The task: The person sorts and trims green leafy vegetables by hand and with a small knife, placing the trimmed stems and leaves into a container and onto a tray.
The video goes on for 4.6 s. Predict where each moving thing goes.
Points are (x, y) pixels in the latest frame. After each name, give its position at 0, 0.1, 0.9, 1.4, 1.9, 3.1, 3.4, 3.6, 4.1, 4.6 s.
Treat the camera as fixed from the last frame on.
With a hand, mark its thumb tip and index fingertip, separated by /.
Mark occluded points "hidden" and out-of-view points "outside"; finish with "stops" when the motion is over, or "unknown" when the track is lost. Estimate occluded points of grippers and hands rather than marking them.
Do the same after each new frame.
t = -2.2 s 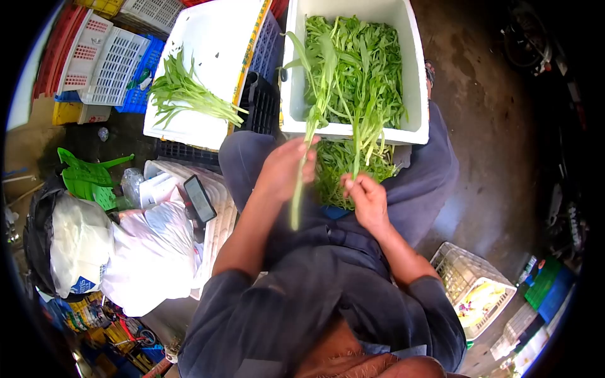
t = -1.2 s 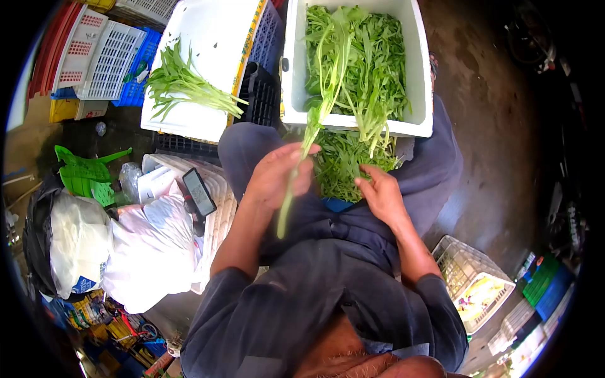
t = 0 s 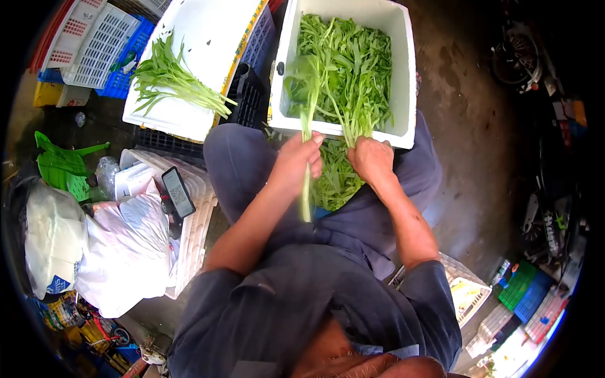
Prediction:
bunch of green leafy stalks: (307, 123) (307, 123) (304, 129) (310, 123) (290, 117) (318, 123) (304, 132) (323, 131) (294, 114) (290, 107)
left hand: (318, 139)/(319, 138) (320, 136)/(321, 136) (315, 145)/(314, 141) (318, 161)/(316, 151) (299, 144)/(300, 139) (308, 160)/(325, 157) (308, 152)/(317, 151) (321, 159)/(325, 158) (297, 139)/(303, 134) (299, 136)/(303, 127)
right hand: (354, 150)/(362, 152) (358, 147)/(364, 152) (322, 206)/(327, 202) (316, 148)/(312, 150) (331, 193)/(326, 197) (324, 139)/(324, 134) (330, 162)/(334, 149) (341, 184)/(347, 169) (340, 143)/(346, 135) (351, 134)/(357, 128)

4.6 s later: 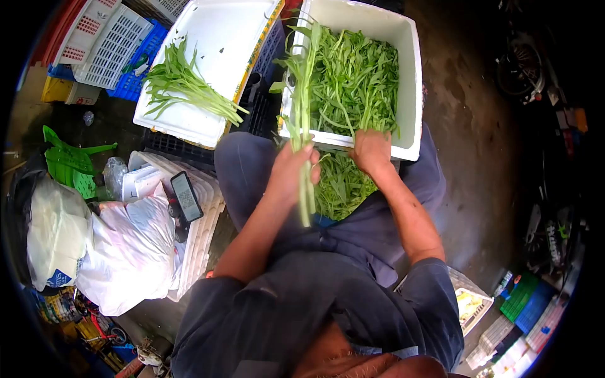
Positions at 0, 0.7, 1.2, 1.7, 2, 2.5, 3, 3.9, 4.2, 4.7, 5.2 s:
bunch of green leafy stalks: (302, 118) (312, 126) (315, 125) (318, 129) (309, 133) (317, 128) (342, 122) (305, 133) (317, 139) (310, 139) (321, 141)
green leafy stalk: hidden hidden hidden hidden hidden (390, 131) (427, 120) (346, 130) (335, 136) (338, 136) (339, 128)
left hand: (309, 146)/(313, 138) (326, 145)/(326, 140) (329, 162)/(327, 153) (328, 166)/(326, 158) (312, 152)/(315, 146) (321, 153)/(326, 146) (354, 156)/(352, 152) (320, 154)/(315, 147) (329, 159)/(327, 150) (324, 164)/(322, 157) (332, 172)/(332, 160)
right hand: (358, 145)/(364, 139) (339, 184)/(341, 172) (331, 153)/(336, 147) (340, 157)/(340, 161) (363, 189)/(363, 189) (399, 151)/(398, 159) (421, 177)/(420, 169) (357, 184)/(363, 171) (341, 184)/(349, 169) (342, 183)/(349, 171) (339, 164)/(343, 150)

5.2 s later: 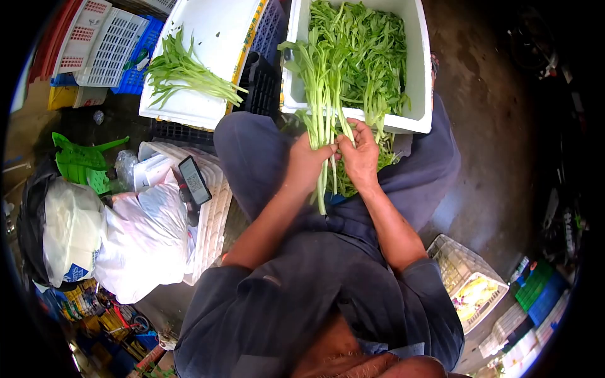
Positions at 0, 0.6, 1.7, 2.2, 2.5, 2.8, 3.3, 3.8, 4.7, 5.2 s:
bunch of green leafy stalks: (320, 113) (313, 113) (311, 122) (330, 123) (329, 121) (327, 121) (319, 119) (317, 122) (325, 122) (323, 122)
green leafy stalk: (338, 99) (364, 105) (355, 115) (351, 121) hidden hidden hidden hidden hidden hidden
left hand: (334, 146)/(334, 133) (322, 135)/(323, 128) (322, 133)/(324, 125) (344, 142)/(342, 138) (341, 140)/(340, 135) (340, 142)/(338, 133) (331, 136)/(333, 131) (327, 137)/(329, 134) (326, 150)/(331, 144) (327, 149)/(333, 141)
right hand: (341, 137)/(345, 122) (369, 160)/(377, 141) (361, 171)/(366, 152) (354, 171)/(362, 152) (348, 171)/(353, 155) (351, 167)/(354, 159) (358, 172)/(359, 170) (392, 199)/(391, 194) (344, 132)/(341, 118) (341, 140)/(340, 140)

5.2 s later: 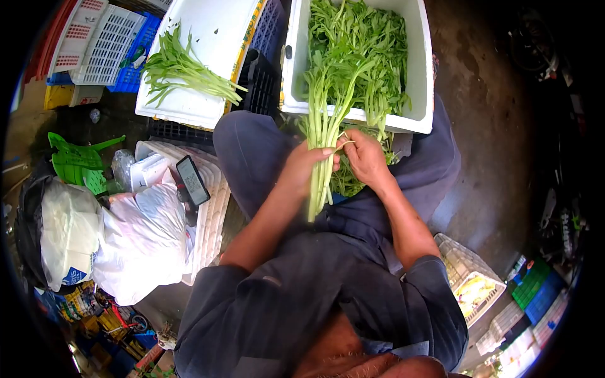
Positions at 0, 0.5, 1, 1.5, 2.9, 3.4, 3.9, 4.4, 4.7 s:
bunch of green leafy stalks: (325, 123) (338, 130) (336, 125) (321, 119) (313, 108) (324, 108) (318, 121) (325, 124) (331, 127)
green leafy stalk: hidden hidden hidden hidden (380, 105) (404, 100) (347, 131) (342, 134) hidden
left hand: (330, 151)/(335, 142) (340, 161)/(343, 151) (345, 155)/(345, 143) (335, 140)/(333, 132) (322, 132)/(324, 109) (336, 133)/(341, 117) (332, 144)/(329, 132) (340, 152)/(338, 139) (343, 156)/(343, 145)
right hand: (344, 142)/(342, 142) (363, 131)/(361, 133) (358, 147)/(356, 151) (354, 197)/(355, 188) (383, 125)/(375, 129) (414, 154)/(408, 151) (336, 204)/(338, 194) (336, 207)/(335, 199) (345, 145)/(341, 149)

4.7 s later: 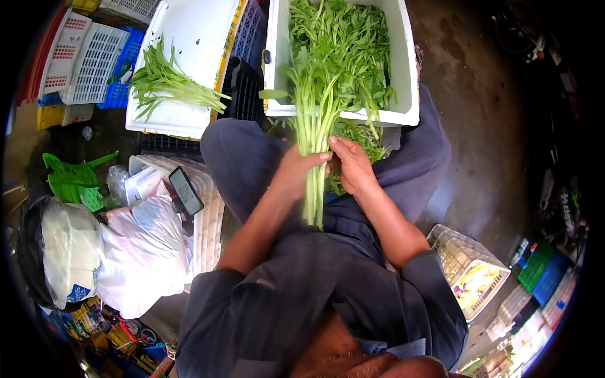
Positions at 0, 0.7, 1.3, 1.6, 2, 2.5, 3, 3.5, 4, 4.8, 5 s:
bunch of green leafy stalks: (314, 128) (302, 127) (297, 115) (299, 117) (299, 120) (283, 113) (296, 105) (285, 108) (296, 117) (298, 112) (294, 111)
green leafy stalk: hidden hidden hidden hidden hidden (372, 101) (361, 104) (324, 104) (327, 111) hidden hidden
left hand: (327, 155)/(328, 144) (317, 146)/(316, 137) (310, 127)/(312, 121) (314, 130)/(316, 121) (312, 139)/(315, 124) (302, 139)/(310, 123) (328, 135)/(326, 123) (319, 134)/(315, 126) (328, 143)/(321, 132) (324, 148)/(321, 135) (320, 138)/(318, 129)
right hand: (329, 143)/(325, 148) (328, 178)/(330, 179) (340, 197)/(340, 182) (337, 192)/(333, 189) (359, 163)/(357, 162) (372, 122)/(366, 129) (369, 166)/(362, 156) (339, 178)/(341, 167) (331, 154)/(333, 143) (334, 162)/(336, 165) (337, 200)/(340, 199)

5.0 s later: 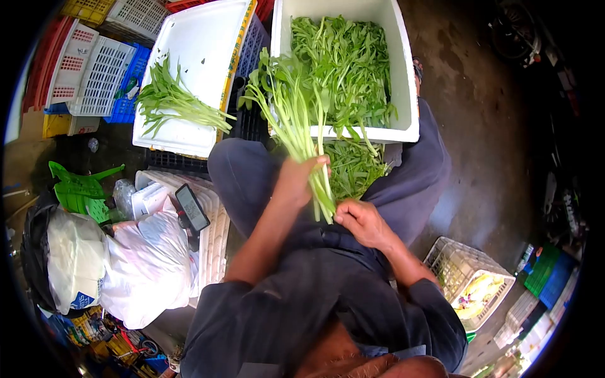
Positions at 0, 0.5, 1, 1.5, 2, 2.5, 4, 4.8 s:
bunch of green leafy stalks: (297, 132) (306, 130) (305, 134) (309, 135) (295, 130) (289, 134) (294, 135) (287, 134)
pair of green leafy stalks: hidden hidden hidden hidden hidden hidden (332, 149) (324, 137)
left hand: (323, 158)/(320, 149) (330, 169)/(328, 156) (325, 171)/(326, 163) (328, 173)/(329, 161) (317, 162)/(318, 151) (309, 166)/(310, 154) (316, 160)/(312, 150) (316, 162)/(314, 153)
right hand: (340, 217)/(342, 217) (357, 180)/(356, 173) (342, 168)/(341, 172) (339, 162)/(339, 164) (392, 152)/(390, 152) (334, 130)/(342, 124) (346, 200)/(336, 192) (334, 208)/(330, 196)

